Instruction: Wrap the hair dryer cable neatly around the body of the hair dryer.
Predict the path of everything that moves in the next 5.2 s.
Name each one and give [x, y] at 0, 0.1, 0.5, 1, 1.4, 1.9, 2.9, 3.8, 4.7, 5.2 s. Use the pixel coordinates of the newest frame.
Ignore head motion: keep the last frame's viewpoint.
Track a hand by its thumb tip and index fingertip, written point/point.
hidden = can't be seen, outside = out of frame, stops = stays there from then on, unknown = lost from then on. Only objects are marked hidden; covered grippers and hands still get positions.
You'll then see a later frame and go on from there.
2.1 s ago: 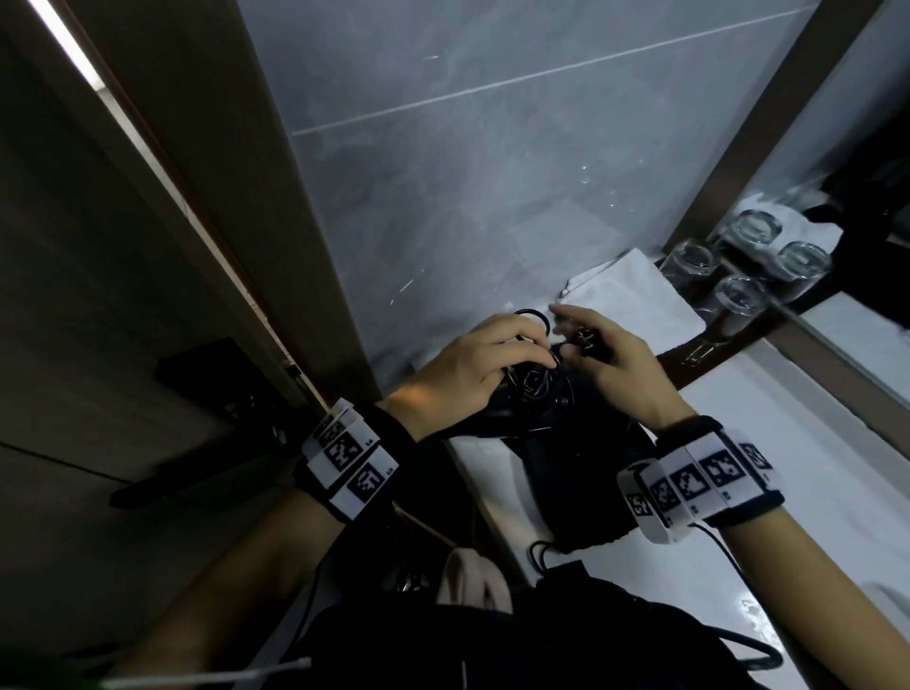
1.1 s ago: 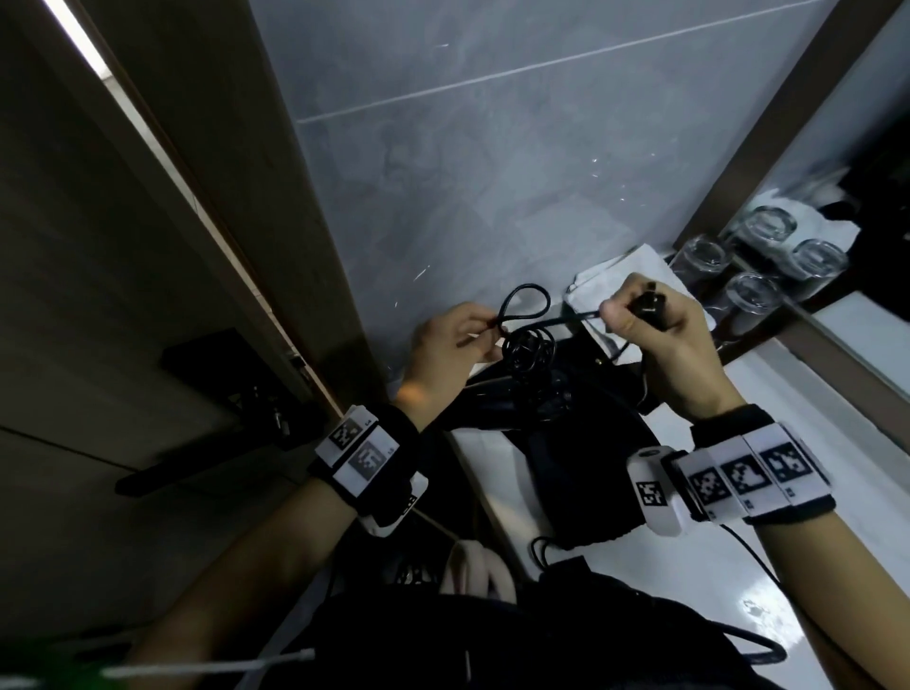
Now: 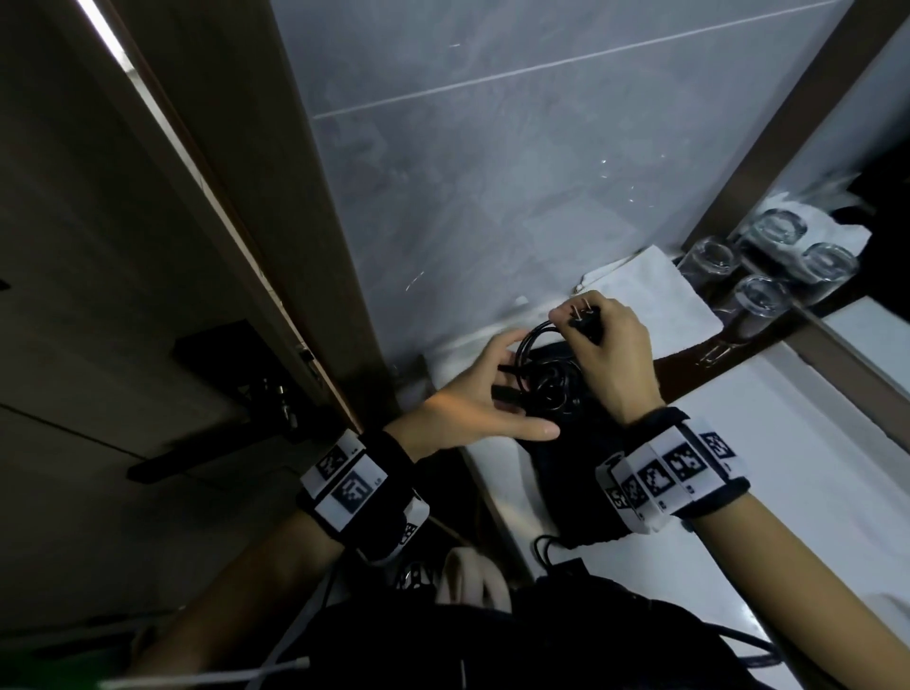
black hair dryer with cable: [540, 396] [543, 396] [539, 397] [502, 398] [493, 416] [486, 421] [460, 448] [517, 388] [510, 414] [509, 416]
left hand: [546, 424]/[533, 336] [551, 416]/[532, 333] [519, 349]/[522, 299] [522, 333]/[546, 304] [517, 348]/[510, 354] [516, 362]/[514, 348] [491, 383]/[487, 376] [523, 276]/[533, 267] [516, 339]/[510, 330] [531, 343]/[520, 330]
right hand: [551, 312]/[557, 315] [553, 311]/[561, 320] [580, 291]/[582, 310] [626, 287]/[616, 283] [612, 320]/[605, 317] [587, 293]/[564, 291] [515, 343]/[537, 320] [541, 289]/[568, 293] [551, 312]/[533, 280] [540, 328]/[524, 318]

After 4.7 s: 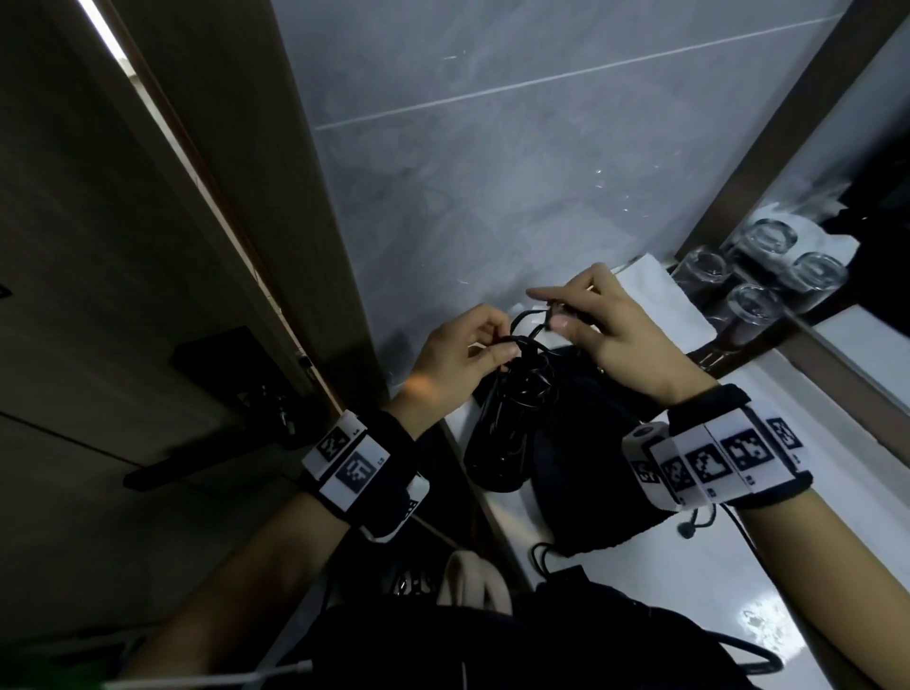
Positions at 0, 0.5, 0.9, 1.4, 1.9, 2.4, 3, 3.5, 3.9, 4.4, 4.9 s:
black hair dryer with cable: [508, 421] [507, 423] [505, 431] [504, 433] [507, 434] [507, 432] [504, 436] [507, 436] [505, 440] [506, 436] [511, 427]
left hand: [513, 347]/[507, 338] [528, 350]/[517, 337] [516, 342]/[516, 337] [525, 335]/[529, 330] [531, 331]/[524, 335] [529, 343]/[534, 331] [509, 357]/[518, 340] [514, 351]/[531, 340] [518, 344]/[531, 336] [514, 333]/[527, 327] [504, 307]/[512, 301]
right hand: [548, 320]/[531, 288] [537, 336]/[522, 326] [528, 343]/[518, 332] [521, 367]/[519, 330] [541, 342]/[550, 346] [552, 343]/[564, 356] [540, 354]/[545, 362] [553, 347]/[550, 340] [538, 357]/[522, 338] [609, 266]/[585, 286] [554, 363]/[580, 363]

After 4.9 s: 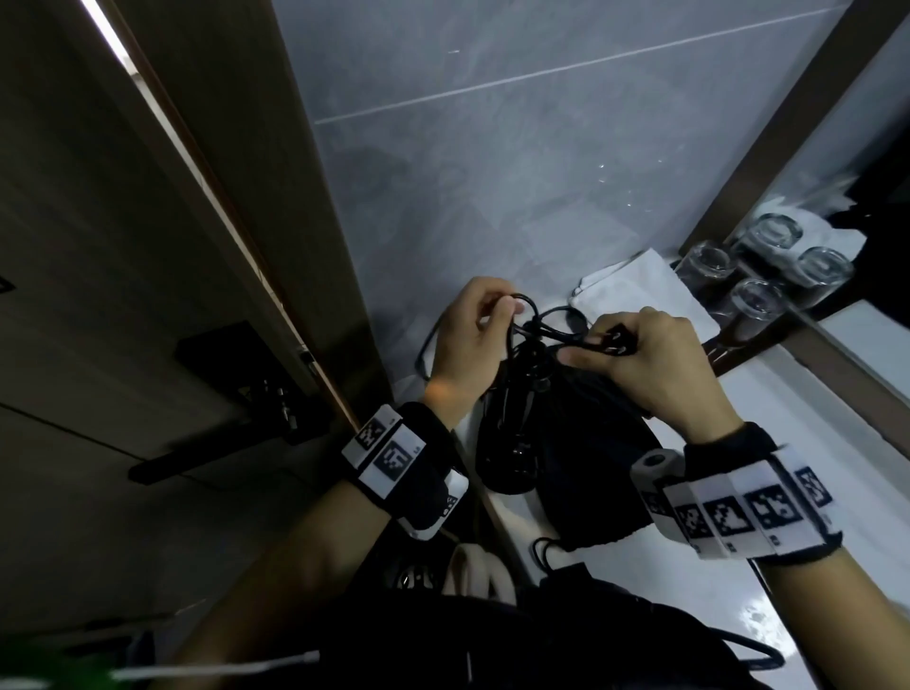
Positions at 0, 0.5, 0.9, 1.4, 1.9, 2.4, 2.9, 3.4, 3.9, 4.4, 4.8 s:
left hand: [505, 301]/[513, 295] [503, 321]/[517, 311] [500, 316]/[509, 309] [489, 322]/[488, 319] [483, 320]/[488, 313] [480, 321]/[485, 313] [484, 330]/[492, 329] [480, 334]/[485, 329] [499, 342]/[497, 332] [493, 340]/[493, 333] [496, 342]/[501, 332]
right hand: [555, 357]/[581, 358] [629, 250]/[623, 276] [545, 378]/[545, 336] [649, 247]/[644, 256] [546, 373]/[560, 344] [557, 332]/[564, 333] [644, 274]/[638, 284] [656, 286]/[652, 309] [584, 371]/[592, 368] [574, 413]/[583, 414] [563, 398]/[584, 407]

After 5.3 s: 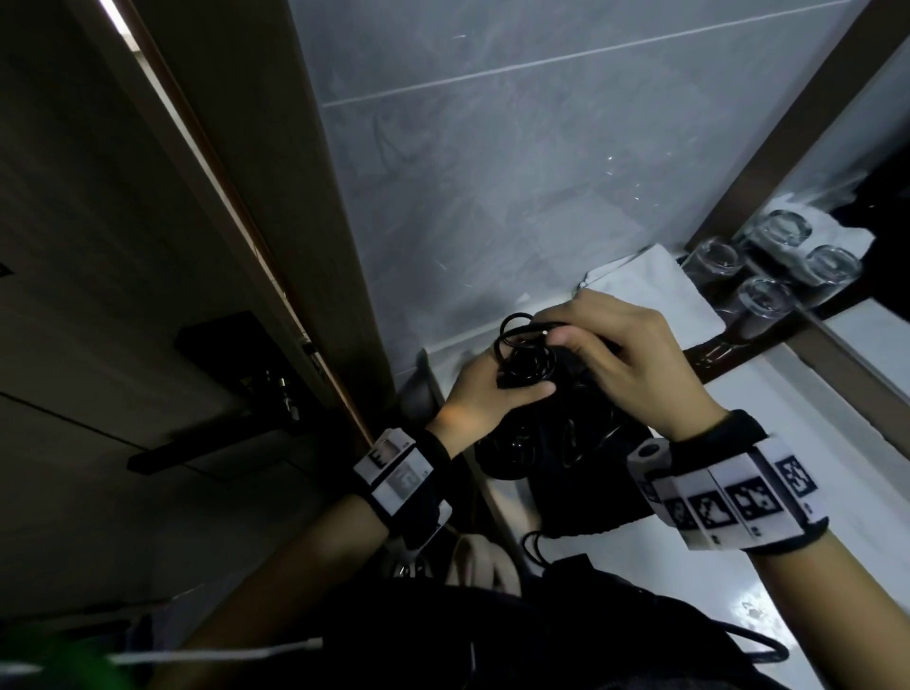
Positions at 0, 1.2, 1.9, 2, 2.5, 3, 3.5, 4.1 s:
black hair dryer with cable: [515, 415] [497, 417] [499, 417] [494, 417] [500, 417] [505, 420] [495, 419] [489, 423]
left hand: [554, 385]/[537, 348] [511, 408]/[503, 360] [512, 408]/[506, 355] [503, 405]/[498, 354] [508, 403]/[485, 351] [511, 410]/[480, 357] [511, 409]/[482, 360] [503, 409]/[482, 357]
right hand: [547, 324]/[530, 324] [634, 364]/[629, 383] [584, 349]/[557, 343] [583, 353]/[560, 351] [652, 404]/[631, 398] [691, 470]/[696, 460] [670, 453]/[682, 454] [677, 423]/[662, 424]

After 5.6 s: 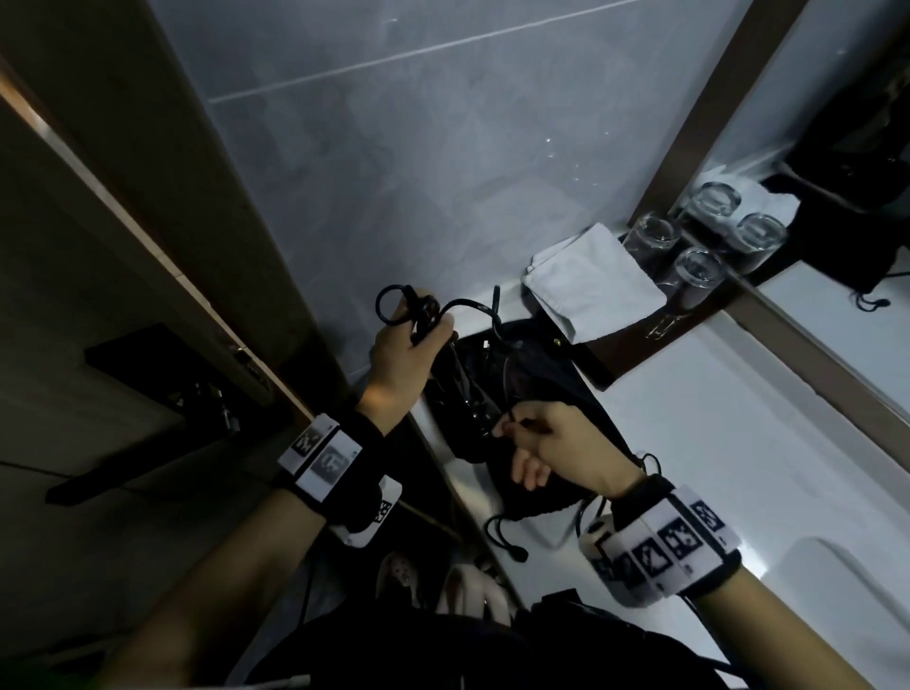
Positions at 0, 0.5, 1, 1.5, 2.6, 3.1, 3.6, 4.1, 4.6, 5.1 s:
black hair dryer with cable: [452, 391] [444, 386] [442, 388] [440, 389] [460, 385] [432, 398] [453, 407] [464, 403] [452, 398] [456, 401]
left hand: [451, 313]/[442, 313] [440, 324]/[446, 309] [448, 354]/[407, 310] [422, 314]/[389, 266] [462, 388]/[502, 380] [410, 364]/[427, 359] [490, 345]/[516, 323] [508, 378]/[515, 365] [462, 393]/[419, 348] [472, 375]/[464, 342]
right hand: [506, 427]/[501, 443] [590, 306]/[562, 332] [598, 332]/[605, 348] [592, 339]/[595, 351] [592, 303]/[576, 306] [585, 394]/[601, 386] [498, 408]/[485, 377] [510, 407]/[514, 422] [529, 364]/[512, 374] [513, 265]/[488, 276]

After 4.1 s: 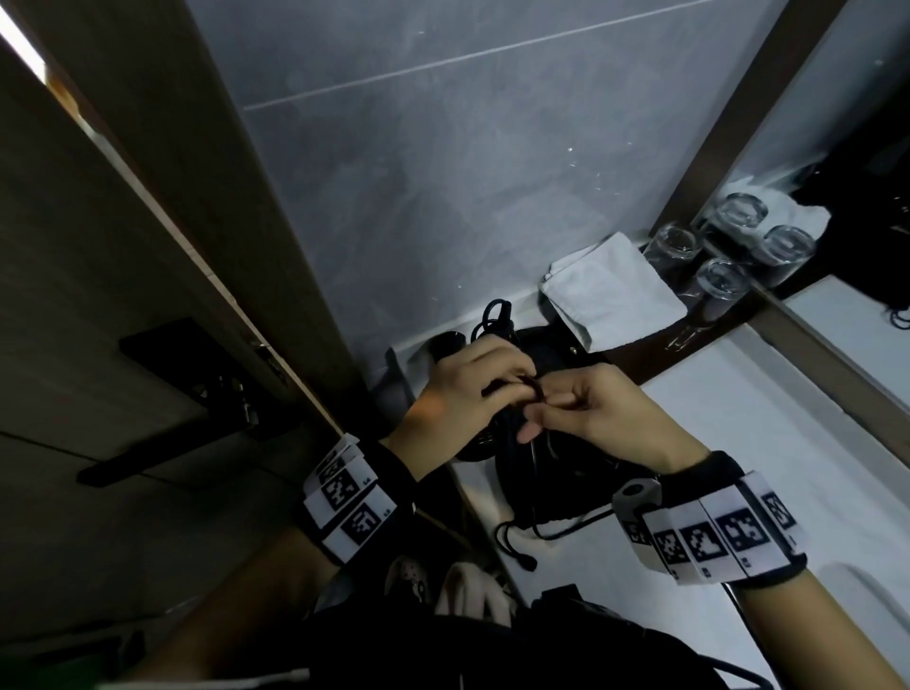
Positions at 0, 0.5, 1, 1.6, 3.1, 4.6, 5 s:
black hair dryer with cable: [476, 405] [465, 401] [468, 404] [472, 404] [469, 416] [430, 422] [406, 406]
left hand: [521, 383]/[528, 370] [475, 397]/[435, 351] [486, 379]/[478, 346] [491, 387]/[487, 347] [489, 393]/[489, 372] [473, 400]/[474, 368] [430, 415]/[445, 387]
right hand: [522, 412]/[526, 427] [542, 369]/[525, 378] [528, 270]/[503, 280] [599, 360]/[587, 311] [550, 394]/[531, 403] [490, 353]/[501, 353] [558, 334]/[531, 297]

